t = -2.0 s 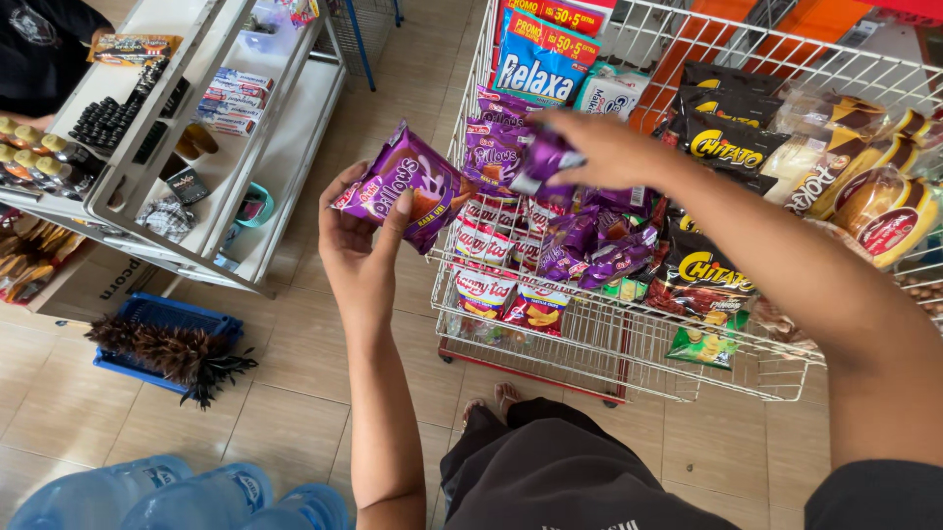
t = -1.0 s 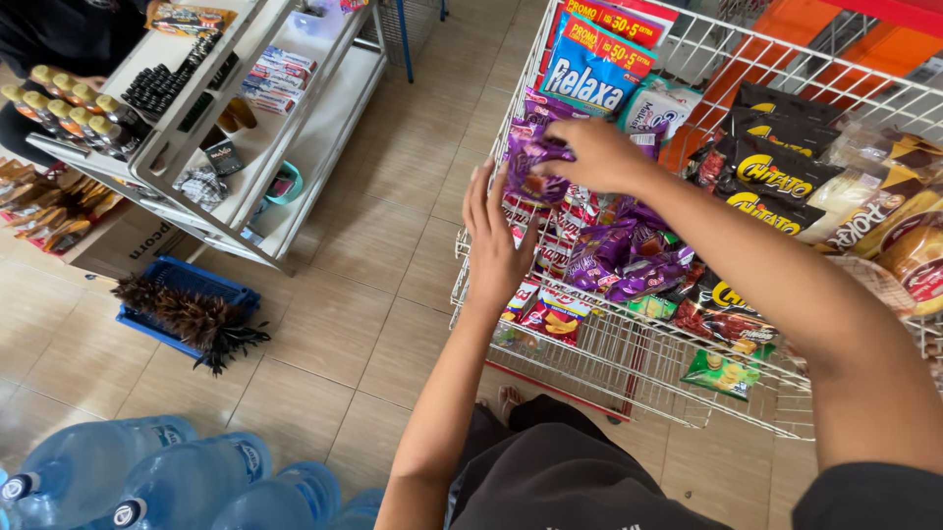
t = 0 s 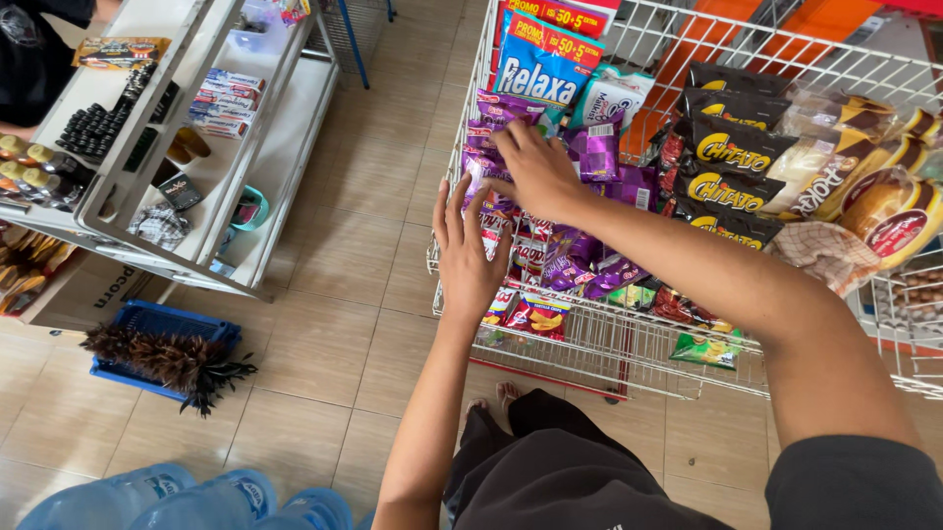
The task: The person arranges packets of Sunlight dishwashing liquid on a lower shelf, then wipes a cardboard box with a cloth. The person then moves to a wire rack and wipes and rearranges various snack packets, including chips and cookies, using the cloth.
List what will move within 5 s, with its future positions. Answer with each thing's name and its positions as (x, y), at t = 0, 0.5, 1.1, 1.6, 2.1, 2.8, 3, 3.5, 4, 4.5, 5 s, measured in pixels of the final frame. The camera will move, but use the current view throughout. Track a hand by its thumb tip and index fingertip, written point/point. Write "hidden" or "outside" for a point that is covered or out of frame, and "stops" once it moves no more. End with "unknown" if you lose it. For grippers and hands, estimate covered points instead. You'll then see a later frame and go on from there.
purple Pillows snack packet: (595, 152) (577, 165) (616, 219) (590, 224) (567, 203) (551, 205) (518, 189) (479, 213) stops
purple Pillows snack packet: hidden hidden hidden hidden hidden hidden hidden hidden (582, 243) (607, 238) (610, 242)
left hand: (507, 228)/(485, 184) (505, 223)/(475, 180) (552, 226)/(555, 197) (587, 249)/(544, 201) (525, 224)/(510, 209) (490, 222)/(475, 187) (437, 235)/(427, 209) (415, 256)/(409, 232) (491, 259)/(495, 237) (599, 239)/(608, 217) (597, 198)/(592, 190)
right hand: (490, 182)/(497, 136) (583, 197)/(578, 133) (634, 248)/(618, 231) (635, 228)/(629, 175) (610, 233)/(602, 195) (566, 200)/(573, 185) (535, 177)/(539, 162) (479, 194)/(485, 177) (621, 224)/(618, 187) (717, 302)/(700, 289) (671, 284)/(684, 252)

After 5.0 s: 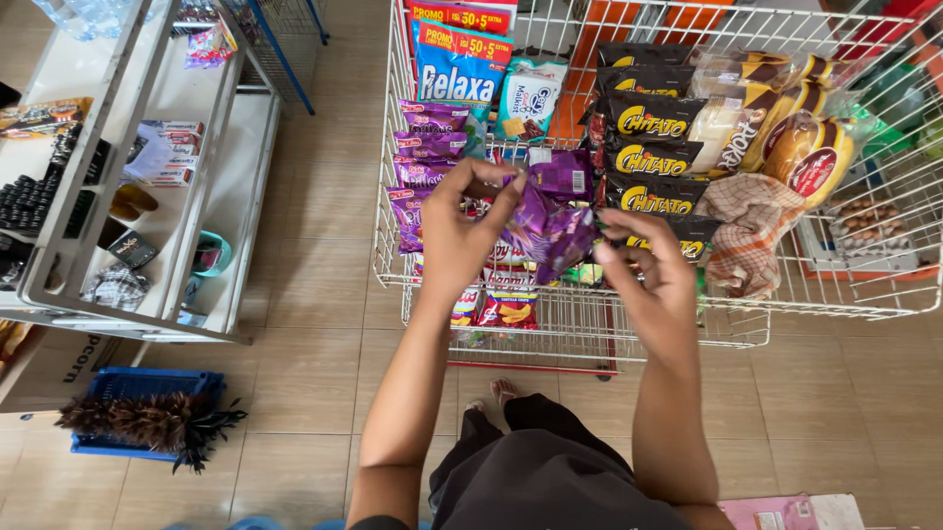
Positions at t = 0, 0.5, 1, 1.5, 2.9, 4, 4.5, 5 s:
purple Pillows snack packet: (536, 225) (521, 251) (595, 269) (611, 220) (533, 209) (428, 245) stops
purple Pillows snack packet: (569, 247) (569, 247) (569, 247) (569, 247) (569, 247) (569, 247) (569, 247) (552, 238)
orange and white checked cloth: (748, 228) (748, 228) (748, 228) (733, 234) (759, 166) (760, 234) stops
left hand: (518, 186)/(511, 179) (482, 209)/(492, 215) (559, 268)/(556, 208) (580, 227)/(581, 209) (476, 225)/(500, 215) (327, 264)/(341, 234) (372, 260)/(384, 236) (440, 246)/(454, 227)
right hand: (601, 255)/(607, 223) (564, 251)/(568, 239) (635, 247)/(638, 239) (737, 239)/(758, 196) (812, 129)/(818, 113) (435, 237)/(434, 205) (450, 236)/(458, 176) (562, 264)/(546, 225)

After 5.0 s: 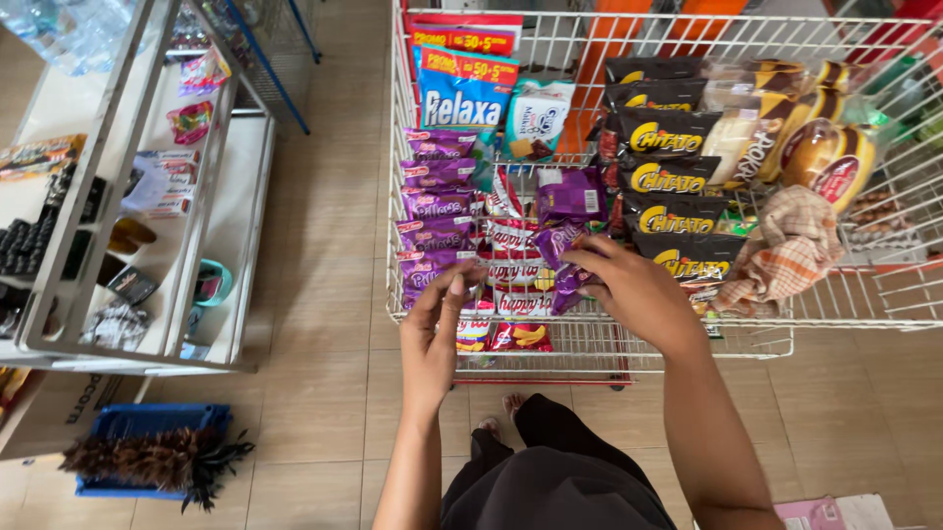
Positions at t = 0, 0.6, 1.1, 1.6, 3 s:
purple Pillows snack packet: (569, 265) (593, 275) (640, 270) (734, 291) (803, 342)
orange and white checked cloth: (781, 250) (781, 250) (777, 257) (914, 258) (862, 304)
left hand: (458, 286)/(471, 264) (576, 311)/(563, 276) (623, 295)/(613, 285) (711, 310)/(718, 311) (788, 352)/(776, 335)
right hand: (583, 294)/(565, 255) (632, 287)/(636, 252) (747, 283)/(771, 220) (913, 282)/outside (839, 320)/(841, 298)

